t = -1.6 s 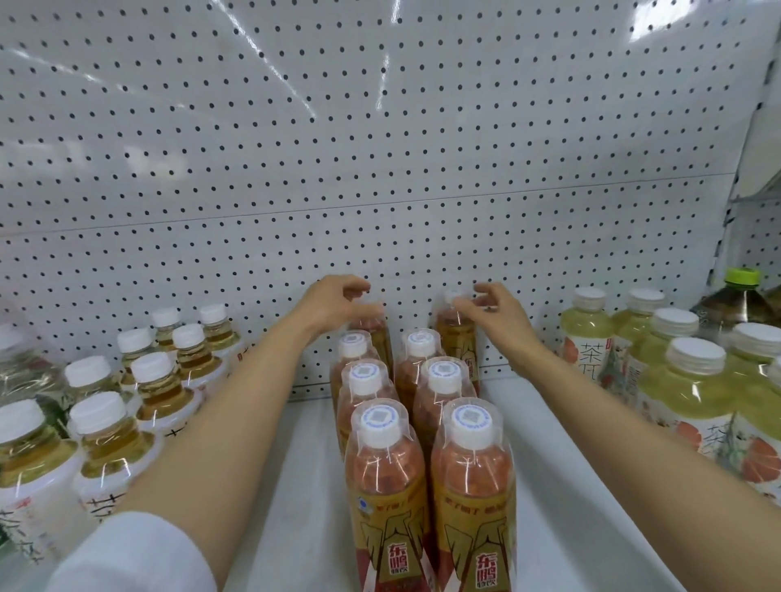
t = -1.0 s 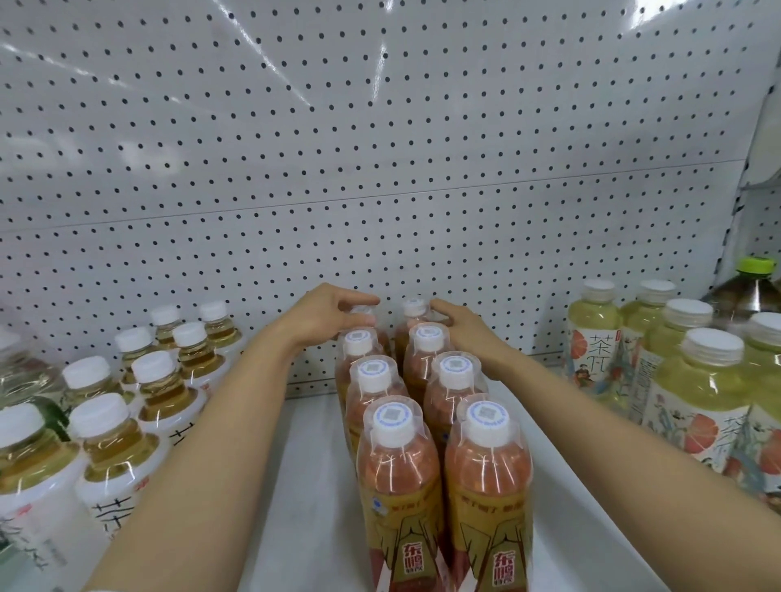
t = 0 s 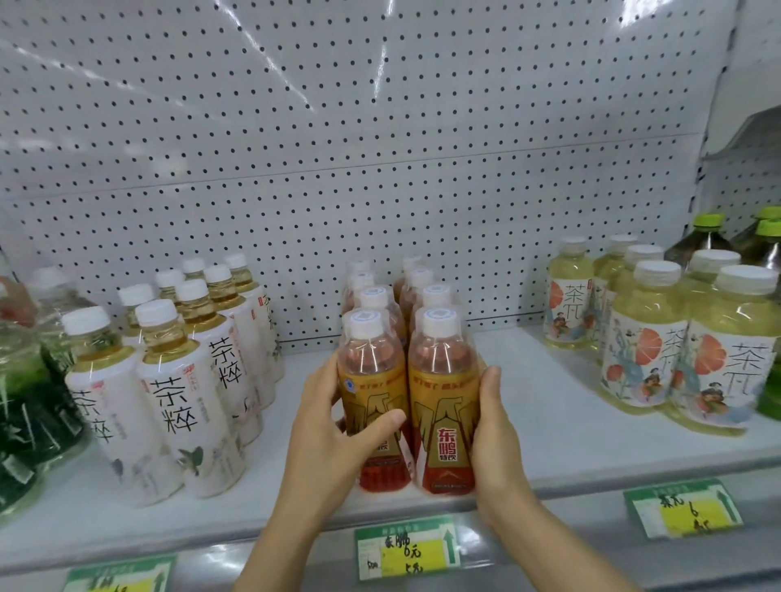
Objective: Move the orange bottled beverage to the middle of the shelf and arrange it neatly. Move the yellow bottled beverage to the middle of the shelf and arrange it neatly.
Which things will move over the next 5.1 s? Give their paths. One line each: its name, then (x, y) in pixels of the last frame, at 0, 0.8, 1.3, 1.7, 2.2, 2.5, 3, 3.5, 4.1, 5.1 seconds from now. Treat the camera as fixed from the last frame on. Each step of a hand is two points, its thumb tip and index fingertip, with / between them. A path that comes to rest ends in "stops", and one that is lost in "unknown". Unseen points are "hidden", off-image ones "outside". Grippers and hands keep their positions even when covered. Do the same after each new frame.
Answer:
orange drink bottle: (376, 403) (372, 401) (374, 409) (369, 409) (369, 410) (369, 410) (364, 404) (343, 395) stops
orange drink bottle: (443, 403) (440, 401) (442, 405) (438, 404) (438, 403) (438, 403) (432, 400) (439, 367) stops
yellow tea bottle: (643, 336) (643, 336) (643, 336) (643, 336) (643, 336) (643, 336) (643, 336) (643, 336) (668, 343) (621, 309)
yellow tea bottle: (725, 352) (725, 352) (725, 352) (725, 352) (725, 352) (725, 352) (725, 352) (725, 352) (721, 351) (598, 327)
left hand: (405, 415)/(362, 341) (363, 419)/(350, 347) (325, 338)/(369, 330) (312, 329)/(360, 322) (317, 277)/(339, 283) (333, 275)/(372, 300) (386, 427)/(344, 358) (500, 382)/(474, 331) (674, 288)/(642, 263) (543, 273)/(536, 255)
right hand: (485, 368)/(443, 354) (428, 450)/(455, 342) (476, 360)/(418, 374) (485, 329)/(436, 328) (471, 271)/(446, 274) (448, 277)/(421, 301) (423, 453)/(454, 355) (583, 412)/(590, 389) (743, 311)/(749, 252) (576, 302)/(579, 252)

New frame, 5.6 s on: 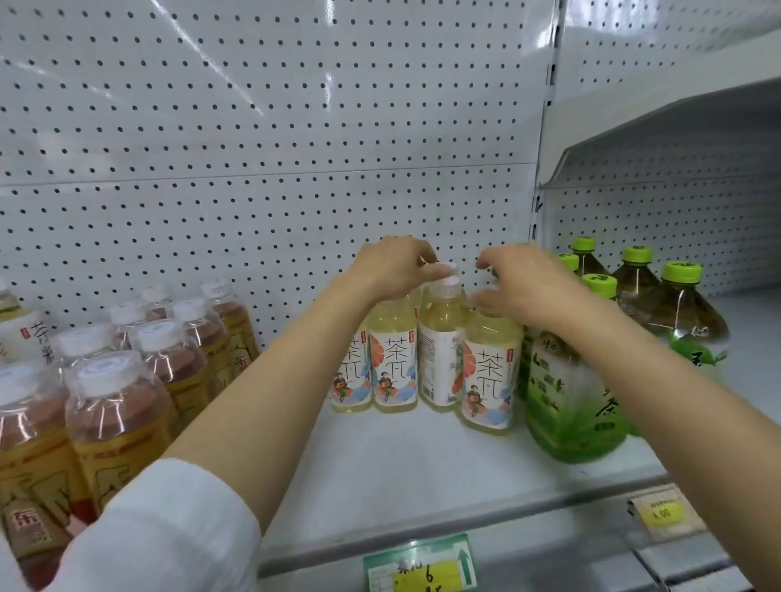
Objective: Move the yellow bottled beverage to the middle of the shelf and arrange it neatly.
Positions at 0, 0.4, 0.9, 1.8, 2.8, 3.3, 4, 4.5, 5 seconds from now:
yellow tea bottle: (442, 344) (456, 333) (376, 369) (356, 404) (347, 343) stops
yellow tea bottle: (491, 364) (505, 378) (487, 404) (422, 405) (408, 348) stops
yellow tea bottle: (391, 323) (391, 323) (391, 323) (391, 323) (391, 323) (407, 284) (338, 139) (353, 405) (360, 412)
yellow tea bottle: (440, 289) (440, 289) (440, 289) (440, 289) (440, 289) (444, 325) (506, 229) (445, 406) (427, 402)
left hand: (452, 267)/(434, 261) (472, 287)/(470, 263) (375, 274)/(390, 264) (346, 324)/(364, 299) (398, 243)/(392, 226) (413, 279)/(409, 266) outside/(331, 10) (358, 298)/(349, 280) (382, 387)/(323, 329)
right hand: (468, 293)/(479, 262) (481, 331)/(476, 293) (440, 341)/(448, 301) (404, 333)/(385, 301) (441, 262)/(445, 238) (431, 277)/(439, 261) (504, 121)/(522, 103) (422, 322)/(423, 299) (417, 399)/(451, 338)

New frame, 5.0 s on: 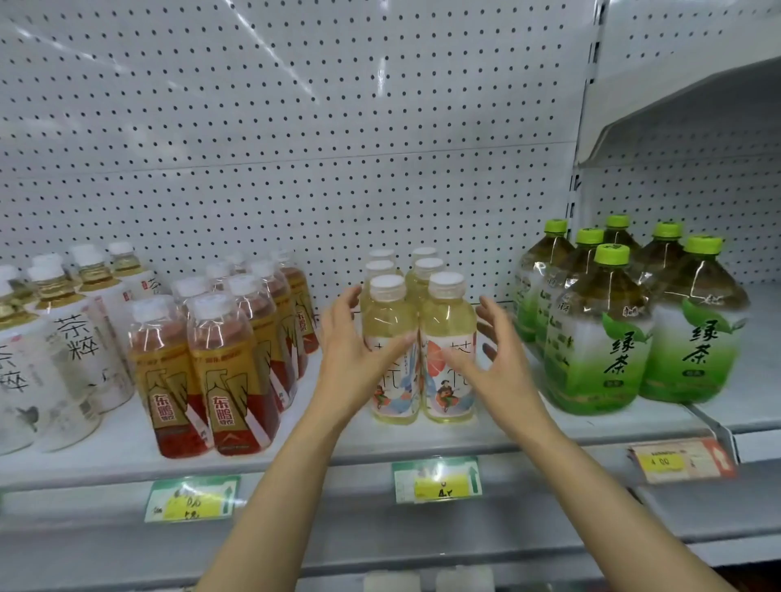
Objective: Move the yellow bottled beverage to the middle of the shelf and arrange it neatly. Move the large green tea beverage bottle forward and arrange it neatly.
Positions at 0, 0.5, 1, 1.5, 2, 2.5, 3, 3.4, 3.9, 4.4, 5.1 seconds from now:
large green tea bottle: (692, 321) (692, 321) (692, 321) (692, 321) (692, 321) (689, 322) (689, 339) stops
large green tea bottle: (571, 278) (571, 278) (571, 278) (571, 278) (571, 278) (571, 278) (571, 278) (586, 273) (563, 274) (552, 265) (552, 265)
large green tea bottle: (659, 256) (659, 256) (659, 256) (659, 256) (659, 256) (659, 256) (659, 256) (659, 256) (630, 273) (616, 275) (634, 276)
large green tea bottle: (543, 275) (543, 275) (543, 275) (543, 275) (543, 275) (543, 275) (543, 275) (543, 275) (543, 275) (543, 275) (559, 235)
left hand: (410, 333)/(365, 286) (403, 332)/(342, 299) (356, 263)/(380, 260) (345, 262)/(347, 254) (596, 328)/(564, 261) (629, 348)/(578, 271) (633, 345)/(589, 285) (619, 230)/(594, 217) (583, 254)/(567, 248) (590, 201)/(575, 198) (539, 243)/(531, 241)
right hand: (437, 343)/(473, 298) (457, 318)/(457, 296) (474, 264)/(449, 273) (476, 286)/(454, 287) (649, 327)/(669, 298) (684, 341)/(712, 272) (710, 357)/(721, 283) (697, 265)/(695, 234) (682, 283)/(648, 257) (686, 244)/(664, 243) (649, 231)/(615, 248)

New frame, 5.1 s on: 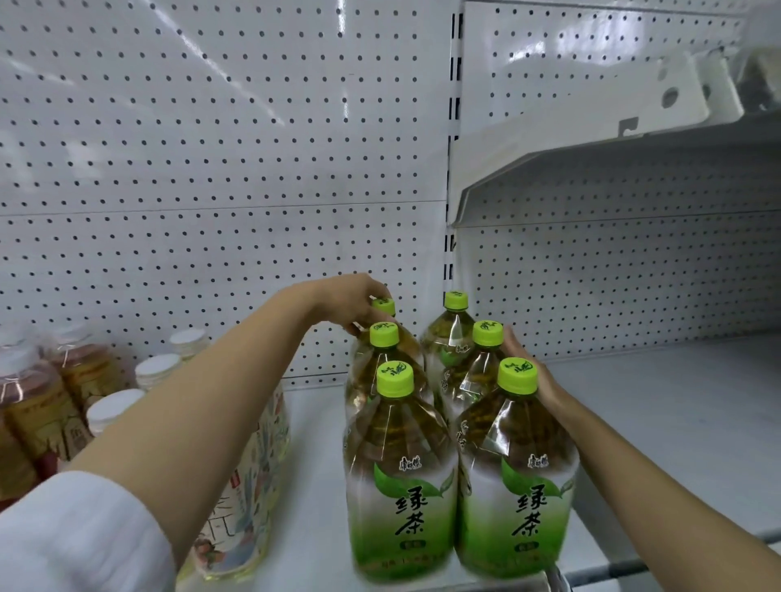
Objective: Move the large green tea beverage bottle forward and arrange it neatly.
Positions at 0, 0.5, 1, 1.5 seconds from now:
large green tea bottle: (382, 327) (367, 338) stops
left hand: (392, 319)/(389, 314) (362, 268)/(351, 264) (436, 526)/(364, 406) (424, 536)/(354, 406)
right hand: (494, 319)/(476, 327) (557, 342)/(503, 344) (521, 517)/(518, 422) (527, 526)/(536, 436)

